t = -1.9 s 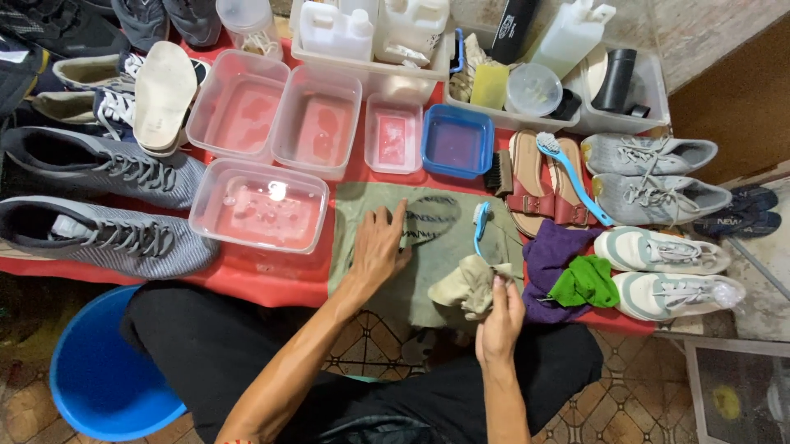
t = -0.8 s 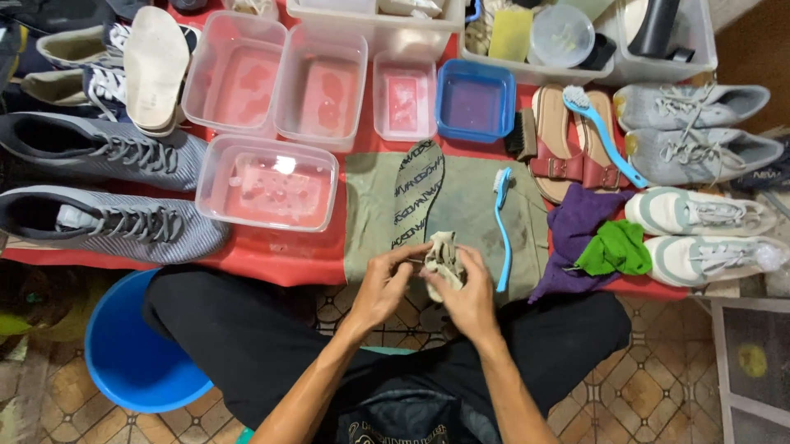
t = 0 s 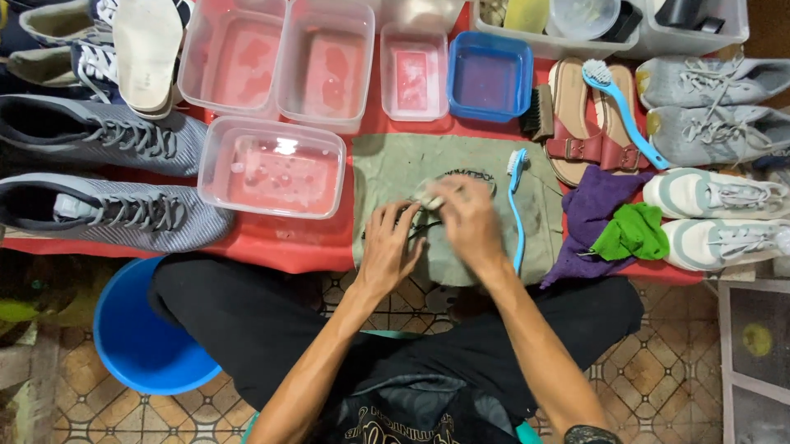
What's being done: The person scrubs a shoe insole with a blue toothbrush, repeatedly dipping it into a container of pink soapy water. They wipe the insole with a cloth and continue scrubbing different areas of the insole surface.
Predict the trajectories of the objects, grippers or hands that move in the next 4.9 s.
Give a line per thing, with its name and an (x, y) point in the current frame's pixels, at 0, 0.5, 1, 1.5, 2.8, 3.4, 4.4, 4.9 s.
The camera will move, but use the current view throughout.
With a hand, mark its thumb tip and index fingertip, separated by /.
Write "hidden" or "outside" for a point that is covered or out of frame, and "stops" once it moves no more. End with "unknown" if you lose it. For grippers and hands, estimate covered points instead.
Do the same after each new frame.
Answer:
green insole with black lettering: (434, 207) (430, 212) (438, 208) (443, 206) (445, 201) (433, 206) (417, 205) (429, 201)
beige cloth: (431, 196) (432, 194) (452, 193) (473, 193) (524, 267) (510, 245) (421, 187) (455, 165)
left hand: (420, 239)/(421, 204) (415, 233)/(413, 208) (418, 234)/(415, 210) (419, 236)/(418, 211) (454, 199)/(452, 187) (430, 306)/(423, 313) (407, 246)/(372, 194) (410, 244)/(395, 216)
right hand: (445, 205)/(432, 192) (447, 201)/(434, 192) (460, 199)/(448, 198) (476, 204)/(470, 193) (513, 267)/(516, 250) (502, 249)/(503, 227) (422, 196)/(408, 202) (469, 161)/(448, 163)

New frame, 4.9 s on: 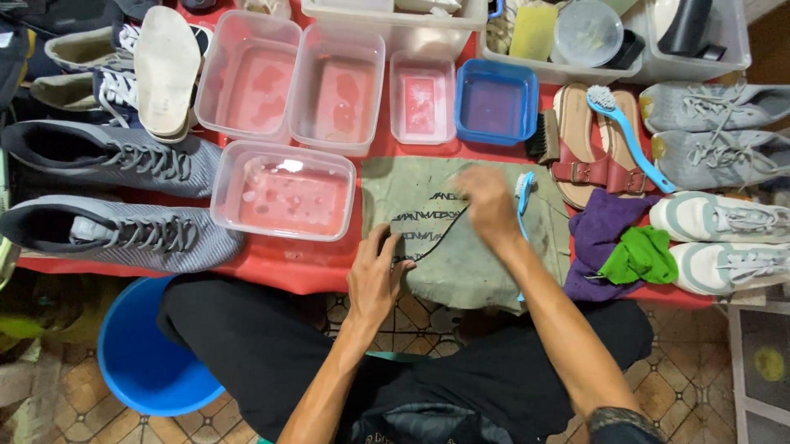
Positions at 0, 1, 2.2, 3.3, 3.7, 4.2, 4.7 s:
green insole with black lettering: (434, 220) (437, 210) (438, 219) (437, 212) (441, 221) (451, 227) (454, 229)
beige cloth: (459, 185) (424, 235) (462, 184) (426, 230) (462, 204) (608, 199) (644, 192)
left hand: (415, 262)/(401, 234) (412, 261)/(402, 240) (414, 267)/(403, 244) (414, 265)/(397, 236) (418, 269)/(398, 241) (436, 261)/(421, 235) (466, 247)/(479, 203)
right hand: (473, 181)/(453, 183) (440, 237)/(421, 240) (466, 191)/(456, 189) (432, 233)/(423, 240) (468, 215)/(455, 215) (609, 213)/(617, 187) (604, 237)/(621, 217)

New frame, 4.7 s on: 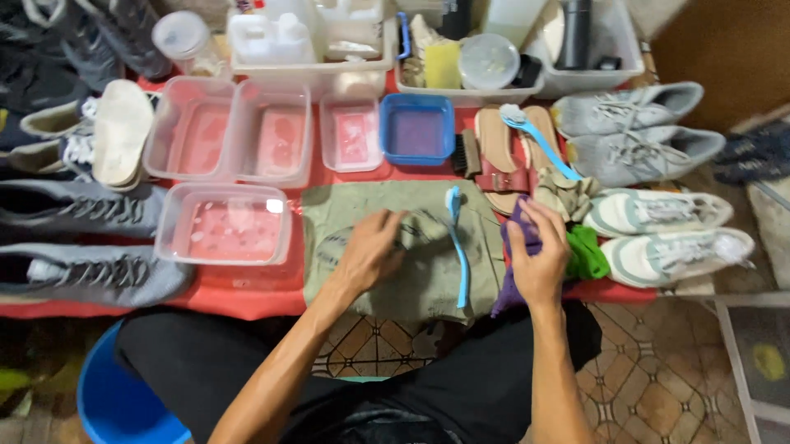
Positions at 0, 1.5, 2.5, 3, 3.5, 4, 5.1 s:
green insole with black lettering: (389, 237) (365, 238) (366, 231) (356, 215) (361, 219) (379, 223) (385, 230)
blue toothbrush: (459, 244) (454, 224) (383, 194) (295, 205) (303, 209) (305, 207) (320, 219)
left hand: (404, 252)/(406, 210) (345, 256)/(346, 229) (360, 257)/(353, 233) (334, 262)/(329, 252) (340, 260)/(332, 246) (332, 263)/(323, 246) (333, 278)/(328, 252)
right hand: (507, 222)/(517, 203) (436, 245)/(440, 230) (354, 208)/(345, 189) (245, 210)/(247, 220) (255, 215)/(261, 221) (260, 212)/(252, 213) (283, 223)/(264, 223)

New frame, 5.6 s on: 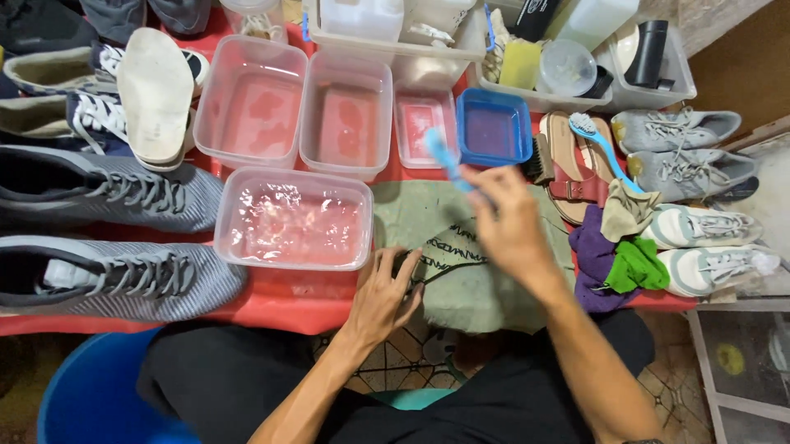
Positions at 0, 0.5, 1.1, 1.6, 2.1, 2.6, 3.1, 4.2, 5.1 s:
blue toothbrush: (467, 185) (535, 154) (524, 157) (498, 250) (463, 251) (421, 280) (423, 279) (427, 279) (502, 236)
left hand: (419, 284)/(421, 250) (418, 276)/(420, 245) (424, 280)/(421, 246) (426, 277)/(418, 250) (427, 278)/(417, 245) (416, 289)/(402, 233) (392, 302)/(400, 256) (393, 294)/(395, 269) (411, 290)/(401, 267)
right hand: (473, 195)/(458, 174) (534, 164)/(511, 141) (529, 172)/(516, 137) (502, 272)/(484, 245) (471, 270)/(455, 253) (433, 301)/(412, 283) (443, 298)/(423, 284) (440, 307)/(425, 293) (506, 259)/(500, 235)

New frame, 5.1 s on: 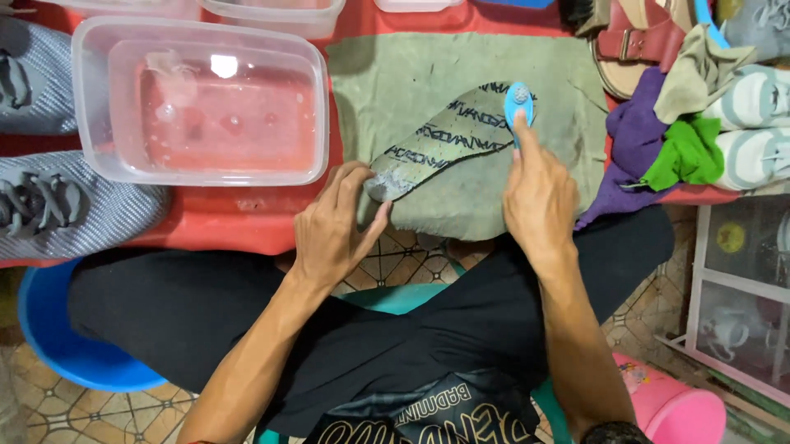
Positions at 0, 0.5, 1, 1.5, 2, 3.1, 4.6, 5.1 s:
blue toothbrush: (521, 118) (515, 105) (501, 109) (445, 142) (497, 141) (488, 144) (470, 121) (450, 142)
right hand: (522, 154)/(517, 117) (516, 146)/(507, 100) (510, 156)/(494, 105) (467, 177)/(445, 138) (501, 190)/(488, 148) (508, 184)/(487, 155) (487, 163)/(467, 137) (472, 186)/(448, 137)

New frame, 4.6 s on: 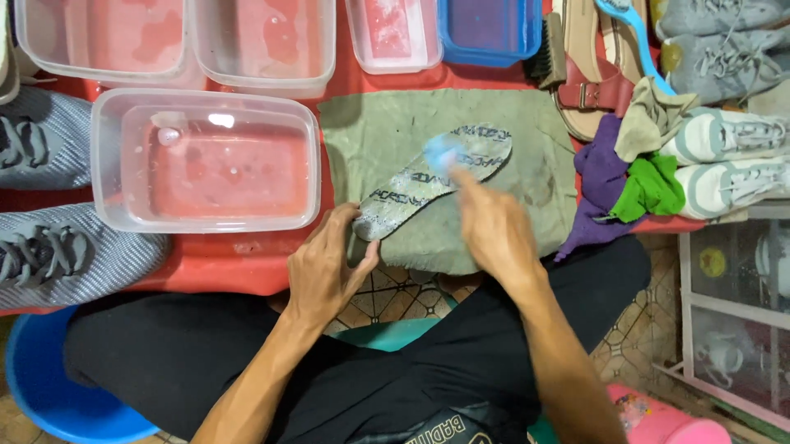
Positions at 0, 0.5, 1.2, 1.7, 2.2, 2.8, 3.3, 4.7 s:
blue toothbrush: (451, 164) (433, 183) (424, 185) (429, 193) (430, 204) (416, 205) (383, 218) (423, 183)
left hand: (376, 235)/(359, 206) (378, 236)/(355, 199) (363, 243)/(349, 213) (359, 240)/(348, 220) (360, 241)/(348, 220) (360, 239)/(352, 214) (362, 237)/(349, 214) (364, 240)/(354, 219)
right hand: (467, 201)/(449, 177) (455, 222)/(432, 179) (446, 221)/(421, 179) (449, 228)/(427, 190) (449, 243)/(428, 205) (440, 241)/(420, 214) (422, 242)/(386, 216) (442, 223)/(419, 201)

